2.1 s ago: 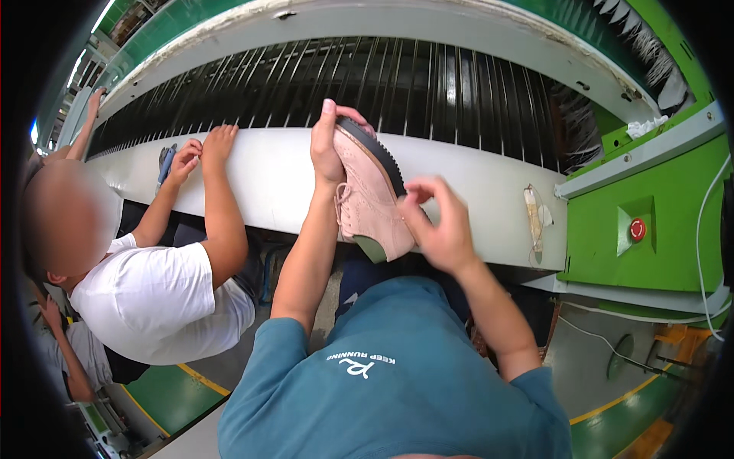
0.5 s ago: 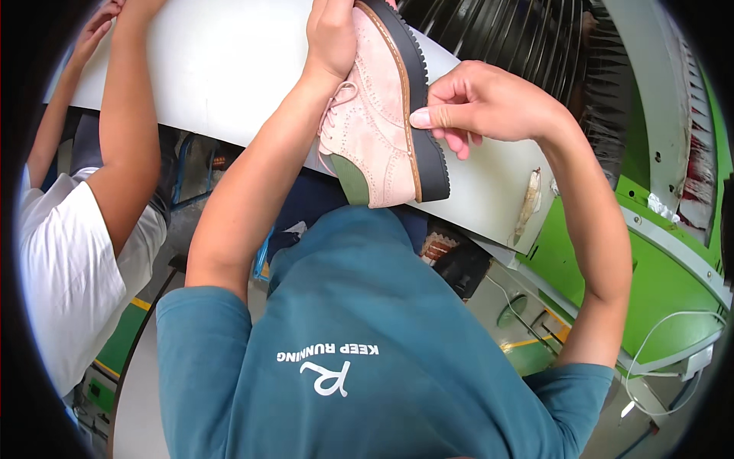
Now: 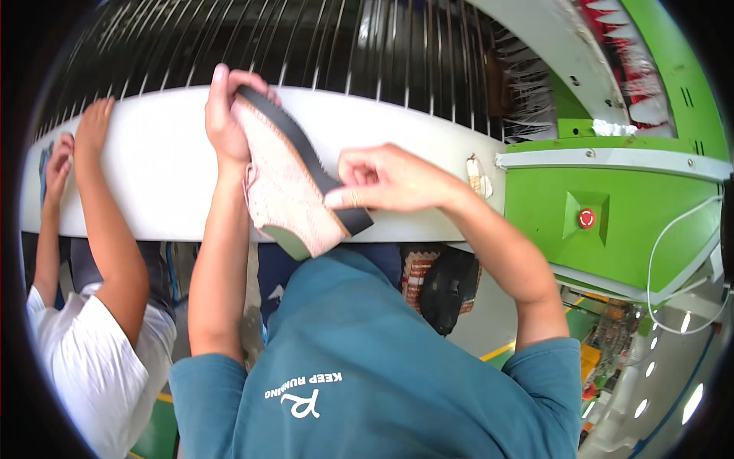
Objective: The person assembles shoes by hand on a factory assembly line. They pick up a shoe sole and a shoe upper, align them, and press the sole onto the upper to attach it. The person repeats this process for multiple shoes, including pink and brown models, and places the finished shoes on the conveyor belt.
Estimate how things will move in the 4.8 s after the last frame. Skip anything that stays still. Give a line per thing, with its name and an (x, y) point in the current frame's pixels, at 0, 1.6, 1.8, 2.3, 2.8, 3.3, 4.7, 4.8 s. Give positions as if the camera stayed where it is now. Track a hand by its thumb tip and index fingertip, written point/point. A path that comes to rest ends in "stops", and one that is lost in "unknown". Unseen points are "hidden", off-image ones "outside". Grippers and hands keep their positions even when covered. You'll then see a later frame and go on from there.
pink shoe with black sole: (296, 178) (549, 147) hidden hidden hidden hidden hidden hidden
left hand: (217, 72)/(258, 91) (305, 61)/(316, 33) (298, 114)/(292, 97) (298, 138)/(293, 129) (297, 143)/(293, 136) (291, 143)/(289, 138) (285, 140)/(284, 134) (285, 141)/(284, 136)
right hand: (331, 204)/(363, 191) (463, 194)/(476, 151) (613, 138)/(615, 89) unknown

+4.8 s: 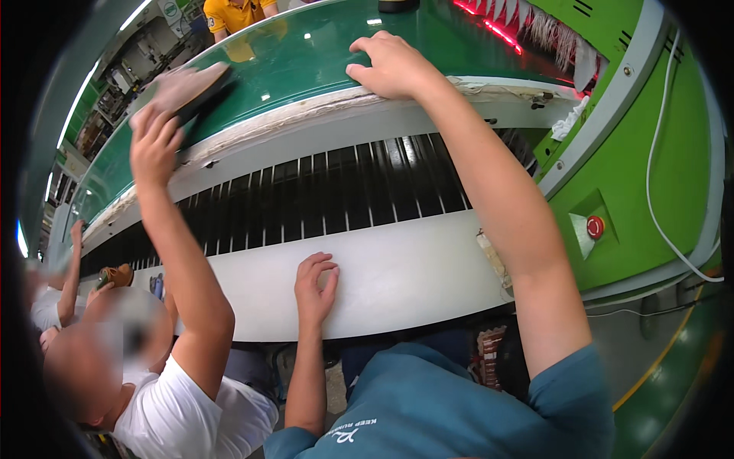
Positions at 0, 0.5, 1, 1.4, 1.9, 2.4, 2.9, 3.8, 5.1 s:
left hand: (334, 272)/(332, 269) (335, 272)/(332, 269) (334, 271)/(332, 270) (336, 271)/(334, 269) (342, 268)/(339, 267) (342, 269)/(339, 267) (342, 269)/(338, 267) (345, 293)/(342, 286) (348, 304)/(345, 300)

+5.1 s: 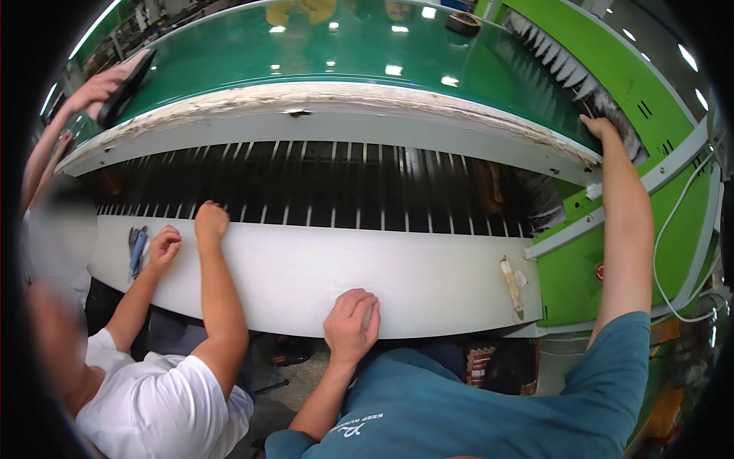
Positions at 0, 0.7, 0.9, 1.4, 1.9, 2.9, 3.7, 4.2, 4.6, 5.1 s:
black sole with tan rim: hidden (476, 257) (455, 284) (443, 271) (433, 273) (372, 264) (379, 264) (379, 264) (379, 264) (364, 258)
brown suede shoe upper: (490, 186) (490, 186) (490, 186) (490, 186) (490, 186) (477, 191) (451, 269) (446, 278) (439, 269) (481, 192)
left hand: (375, 305)/(375, 300) (325, 263)/(358, 237) (413, 254)/(408, 216) (432, 273)/(428, 256) (422, 271)/(413, 263) (361, 222)/(344, 208) (464, 243)/(458, 217) (463, 262)/(463, 233) (428, 252)/(430, 212) (358, 217)/(342, 206)
right hand: (579, 115)/(596, 124) (530, 259)/(487, 158) (478, 291)/(449, 209) (443, 276)/(453, 251) (433, 283)/(434, 264) (488, 187)/(485, 189) (417, 308)/(452, 258) (419, 303)/(446, 269) (424, 298)/(449, 260) (473, 244)/(444, 203)

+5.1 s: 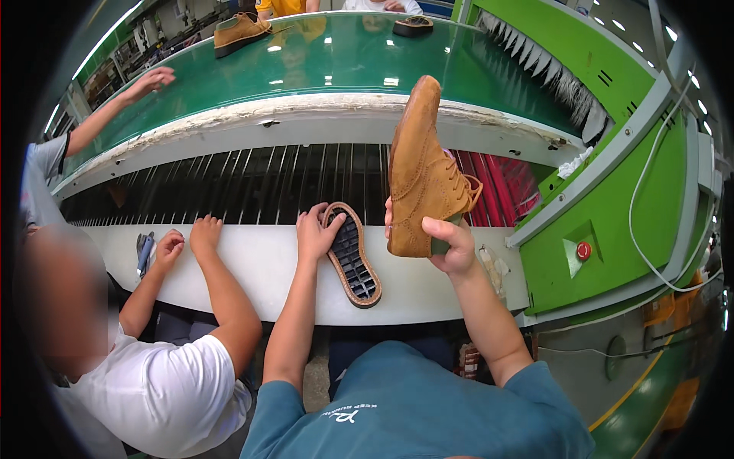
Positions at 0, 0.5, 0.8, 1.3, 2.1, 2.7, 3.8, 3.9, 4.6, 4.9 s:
black sole with tan rim: (351, 255) (372, 228) (391, 287) (392, 236) (384, 257) (376, 253) (383, 240) (384, 241) (378, 227) (383, 224)
brown suede shoe upper: (424, 172) (447, 221) (450, 234) (449, 249) (448, 275) (448, 275) (455, 240) (451, 244) (404, 285) (401, 286)
left hand: (341, 215)/(327, 206) (372, 196)/(363, 175) (406, 306)/(411, 285) (404, 198)/(396, 189) (381, 221)/(374, 195) (358, 198)/(365, 190) (330, 170)/(377, 175) (326, 174)/(377, 177) (410, 260)/(392, 202) (413, 258)/(395, 206)
right hand: (428, 223)/(402, 189) (440, 255)/(442, 235) (447, 267)/(464, 245) (453, 260)/(473, 237) (380, 215)/(389, 185) (380, 192)/(385, 188) (423, 292)/(457, 257) (419, 298)/(455, 260) (398, 336)/(430, 288) (397, 339)/(428, 290)

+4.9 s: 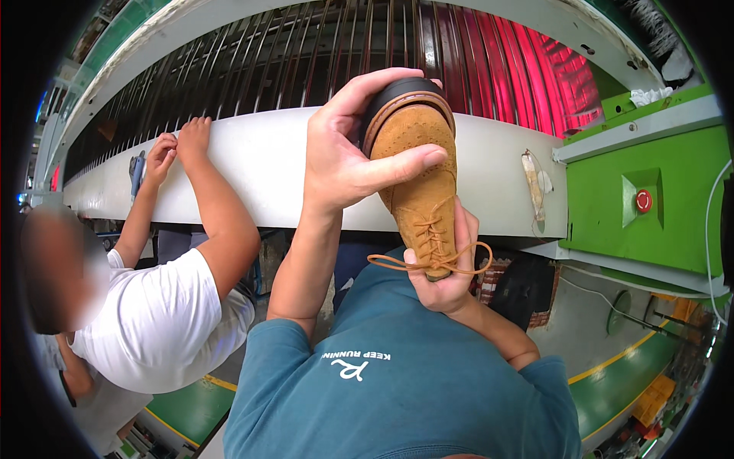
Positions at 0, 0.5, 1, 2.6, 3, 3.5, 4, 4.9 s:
black sole with tan rim: (399, 101) (402, 98) (402, 96) (407, 104) (411, 111) (424, 109) (457, 86) (452, 92)
brown suede shoe upper: (420, 187) (421, 188) (418, 188) (424, 192) (427, 197) (436, 197) (456, 186) (446, 191)
left hand: (440, 154)/(417, 75) (442, 149)/(417, 74) (442, 148)/(414, 73) (446, 159)/(423, 80) (455, 164)/(433, 89) (473, 159)/(449, 91) (508, 161)/(487, 65) (491, 168)/(472, 74)
right hand: (409, 256)/(456, 198) (408, 256)/(456, 198) (408, 255)/(455, 197) (409, 258)/(457, 199) (412, 263)/(457, 202) (419, 262)/(467, 201) (431, 259)/(484, 196) (426, 264)/(482, 201)

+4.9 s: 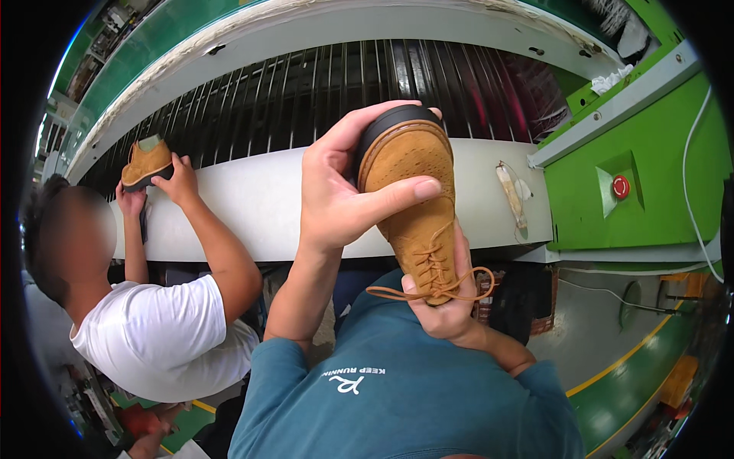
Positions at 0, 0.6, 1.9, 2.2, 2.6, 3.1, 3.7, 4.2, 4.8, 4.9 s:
black sole with tan rim: (396, 124) (397, 134) (447, 124) (437, 128) (422, 132) (410, 140) (365, 121) (405, 201) (406, 194) (406, 191)
brown suede shoe upper: (416, 212) (416, 217) (488, 171) (481, 168) (464, 165) (463, 154) (427, 165) (415, 234) stops
left hand: (438, 184)/(413, 104) (432, 190)/(414, 114) (433, 173)/(424, 117) (430, 165)/(422, 116) (414, 156)/(407, 124) (383, 136)/(398, 116) (357, 162)/(377, 138) (383, 258)/(374, 210) (393, 251)/(387, 195) (394, 247)/(389, 194)
right hand: (408, 282)/(451, 216) (409, 275)/(453, 211) (468, 237)/(488, 183) (467, 233)/(480, 184) (457, 222)/(463, 185) (464, 222)/(466, 188) (444, 230)/(451, 163) (450, 233)/(414, 222) (454, 235)/(408, 218) (462, 234)/(409, 214)

